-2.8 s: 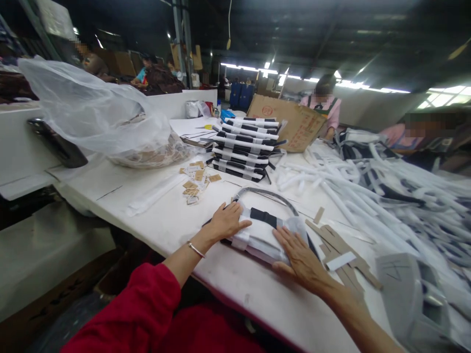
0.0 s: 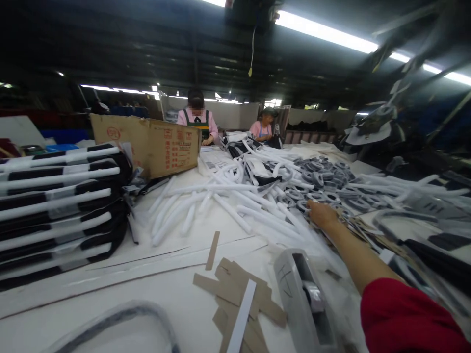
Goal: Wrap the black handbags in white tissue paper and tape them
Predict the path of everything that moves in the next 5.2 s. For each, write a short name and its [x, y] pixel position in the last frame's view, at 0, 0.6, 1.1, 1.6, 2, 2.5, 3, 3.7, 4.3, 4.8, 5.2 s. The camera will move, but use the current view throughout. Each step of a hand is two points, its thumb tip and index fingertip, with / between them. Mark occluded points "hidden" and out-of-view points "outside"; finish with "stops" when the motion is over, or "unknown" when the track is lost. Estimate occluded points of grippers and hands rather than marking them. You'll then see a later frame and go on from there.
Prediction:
coiled grey wrapped strap: [312, 207] [307, 191] [167, 324] outside outside outside outside outside outside outside outside
right hand: [312, 210]/[308, 209] [300, 196]/[310, 184] [125, 319]/[165, 263] outside outside outside outside outside outside outside outside

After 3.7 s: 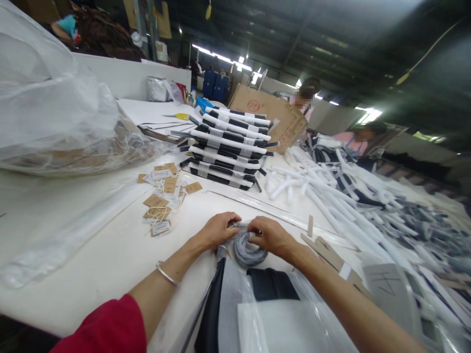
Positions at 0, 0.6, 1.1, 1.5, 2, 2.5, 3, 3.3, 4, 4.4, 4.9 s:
coiled grey wrapped strap: [249, 249] [241, 237] [244, 238] [247, 239] stops
brown and white cardboard strip: [344, 271] [344, 271] [344, 271] [344, 271] [350, 273] [349, 273] outside outside outside outside outside
right hand: [252, 238]/[248, 235] [242, 228]/[243, 223] [321, 258]/[315, 249] outside [341, 293]/[339, 284] [360, 283]/[349, 279] outside unknown

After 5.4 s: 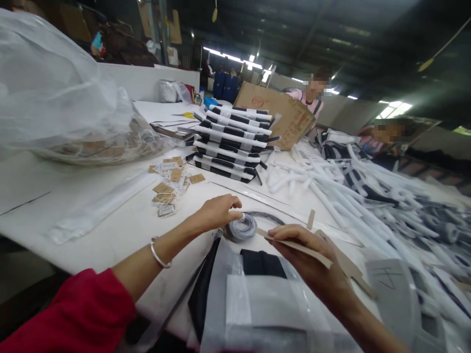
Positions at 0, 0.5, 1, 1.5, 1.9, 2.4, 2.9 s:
brown and white cardboard strip: [296, 247] [255, 227] [250, 230] [243, 224] [237, 221] [237, 214] [240, 211]
right hand: [276, 245]/[275, 243] [249, 228]/[247, 228] [248, 229]/[242, 228] [248, 223]/[242, 224] [240, 229]/[241, 241] [243, 220]/[240, 222] [242, 207]/[242, 209]

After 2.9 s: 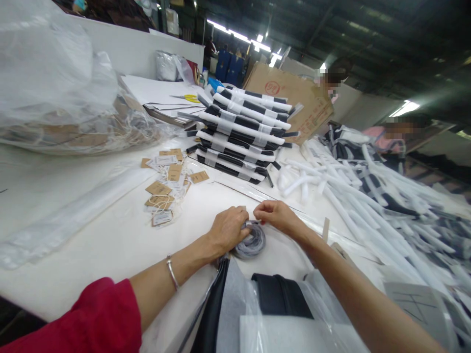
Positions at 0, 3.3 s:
right hand: [254, 216]/[254, 218] [246, 230]/[245, 229]

